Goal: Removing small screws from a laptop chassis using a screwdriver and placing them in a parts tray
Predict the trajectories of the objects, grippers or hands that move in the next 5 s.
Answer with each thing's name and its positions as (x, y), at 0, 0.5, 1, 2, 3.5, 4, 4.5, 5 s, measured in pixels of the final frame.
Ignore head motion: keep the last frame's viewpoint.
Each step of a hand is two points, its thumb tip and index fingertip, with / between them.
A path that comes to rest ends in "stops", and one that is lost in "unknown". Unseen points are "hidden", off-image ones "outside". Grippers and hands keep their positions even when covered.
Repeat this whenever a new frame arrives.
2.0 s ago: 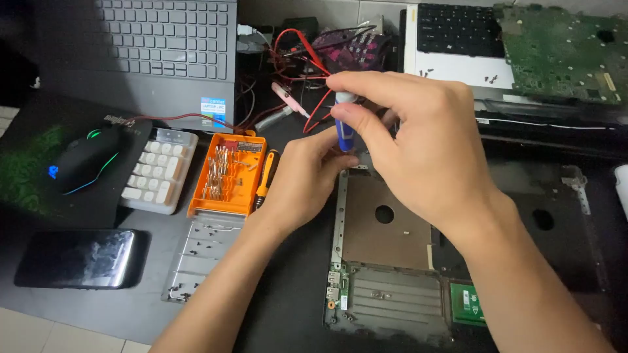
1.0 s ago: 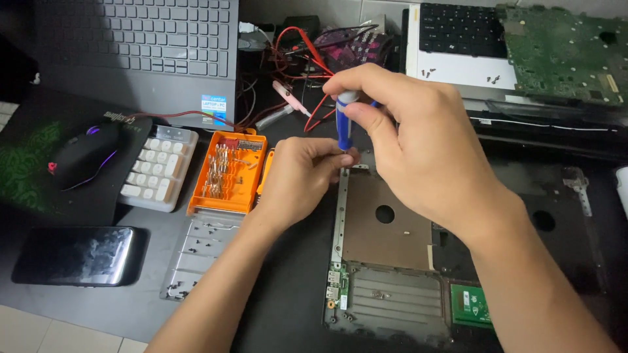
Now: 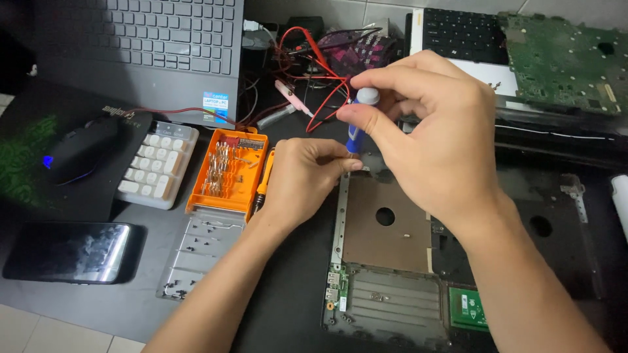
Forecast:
right hand: (340, 107)/(353, 81) (353, 108)/(342, 77) (348, 108)/(346, 84) (334, 119)/(348, 82) (336, 121)/(336, 76) (345, 117)/(339, 74) (361, 105)/(342, 69) (371, 105)/(340, 80)

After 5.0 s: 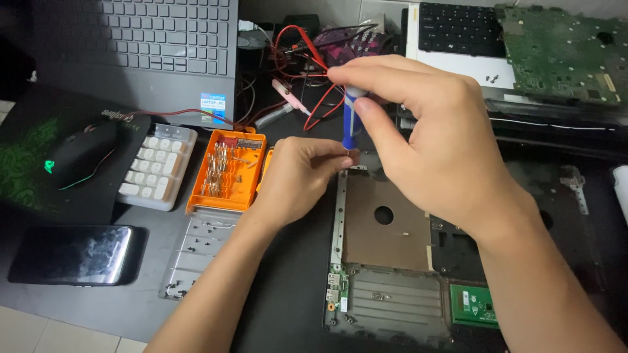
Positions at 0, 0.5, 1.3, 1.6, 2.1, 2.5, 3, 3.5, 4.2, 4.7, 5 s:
blue and grey screwdriver: (350, 124) (334, 123) (289, 99) (286, 101) (290, 124) (335, 211) (353, 255) (351, 253) (347, 262) (349, 262) (347, 272)
tiny dark screw: hidden hidden hidden hidden hidden hidden hidden hidden hidden (418, 299) (406, 305)
left hand: (352, 160)/(357, 158) (360, 162)/(341, 169) (353, 148)/(338, 147) (355, 150)/(342, 151) (363, 158)/(341, 152) (404, 256)/(388, 260) (406, 285)/(391, 289) (410, 288)/(394, 292) (403, 295)/(388, 298) (400, 294)/(386, 295) (411, 301)/(397, 301)
right hand: (363, 101)/(332, 76) (380, 88)/(355, 59) (347, 177)/(376, 194) (357, 176)/(388, 197) (406, 248)/(389, 255) (439, 283)/(414, 290) (431, 290)/(405, 289) (410, 318)/(401, 288) (406, 304)/(392, 307) (398, 318)/(392, 303) (388, 319)/(381, 303)

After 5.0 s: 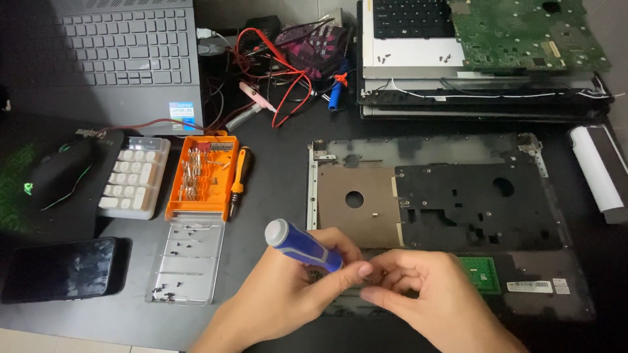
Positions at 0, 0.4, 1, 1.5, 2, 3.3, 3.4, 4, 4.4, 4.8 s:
blue and grey screwdriver: (309, 250) (296, 246) (291, 250) (299, 249) (308, 261) (266, 273) (254, 278) (237, 318) stops
tiny dark screw: (377, 278) (372, 282) (364, 282) hidden hidden (364, 277) hidden hidden hidden hidden
left hand: (368, 269)/(359, 272) (351, 266)/(342, 272) (355, 269)/(348, 274) (351, 265)/(341, 272) (371, 277)/(363, 282) (333, 269)/(331, 280) (317, 273)/(315, 283) (283, 292)/(281, 299) (279, 290)/(273, 297) (273, 292)/(273, 304)
right hand: (360, 293)/(355, 280) (375, 278)/(363, 281) (368, 286)/(355, 288) (374, 278)/(360, 272) (357, 291)/(348, 289) (373, 284)/(359, 278) (378, 273)/(367, 265) (225, 237)/(226, 245) (176, 253)/(178, 255) (198, 243)/(190, 263)

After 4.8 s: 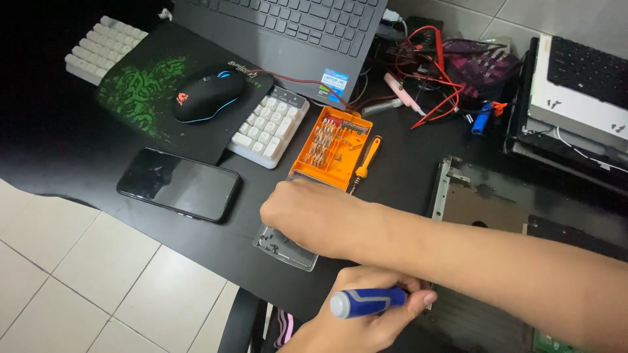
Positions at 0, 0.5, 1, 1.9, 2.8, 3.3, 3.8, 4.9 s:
blue and grey screwdriver: (375, 301) (374, 302) (374, 303) (369, 301) (443, 183) (462, 179) (467, 207) (414, 176)
left hand: (431, 293)/(416, 303) (431, 295)/(419, 302) (435, 293)/(421, 300) (431, 291)/(415, 298) (514, 218)/(493, 226) (526, 188)/(506, 196) (527, 201)/(507, 204) (464, 150)/(462, 164)
right hand: (311, 210)/(303, 226) (311, 217)/(303, 233) (311, 218)/(305, 236) (359, 192)/(345, 189) (523, 262)/(519, 243) (508, 257)/(508, 251) (511, 254)/(513, 253) (545, 207)/(539, 199)

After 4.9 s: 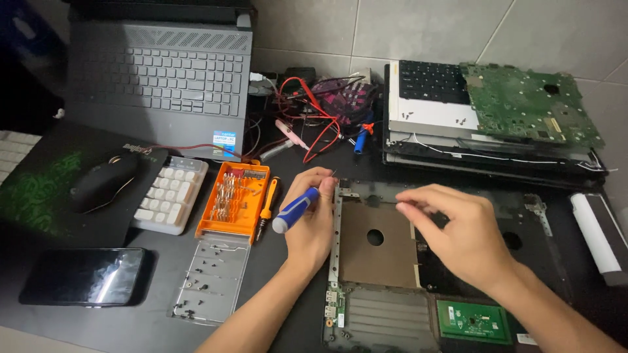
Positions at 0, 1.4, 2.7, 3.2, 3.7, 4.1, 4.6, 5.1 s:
blue and grey screwdriver: (297, 209) (294, 203) (294, 155) (283, 156) (290, 159) (292, 160) stops
small green USB port board: (336, 307) (336, 307) (336, 307) (336, 307) (336, 305) (335, 305) (337, 305) (400, 239)
left hand: (329, 177)/(335, 188) (328, 175)/(334, 178) (327, 171)/(328, 169) (319, 170)/(319, 174) (324, 175)/(326, 178) stops
right hand: (402, 208)/(397, 202) (411, 219)/(411, 227) (357, 169)/(348, 153) (346, 326)/(357, 304) (348, 331)/(356, 309) (349, 331)/(356, 314) (349, 328)/(359, 319) (410, 263)/(415, 249)

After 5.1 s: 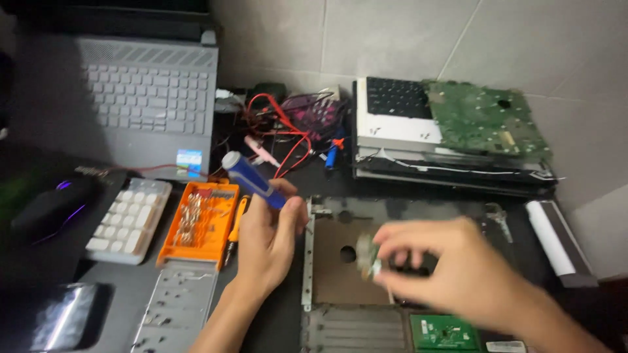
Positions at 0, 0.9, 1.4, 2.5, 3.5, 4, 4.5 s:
blue and grey screwdriver: (257, 183) (264, 189) (257, 171) (321, 165) (331, 167) (330, 163) (336, 160)
small green USB port board: (368, 256) (403, 129) hidden (401, 126) hidden hidden hidden
left hand: (294, 199)/(295, 197) (300, 202)/(300, 202) (292, 188)/(295, 186) (328, 190)/(336, 174) (330, 193)/(337, 200) (337, 195)/(332, 194) (332, 196)/(341, 190)
right hand: (379, 279)/(383, 265) (407, 139)/(404, 132) (371, 151)/(363, 140) (317, 152)/(314, 135) (320, 152)/(322, 137) (323, 153)/(324, 124) (336, 143)/(328, 117)

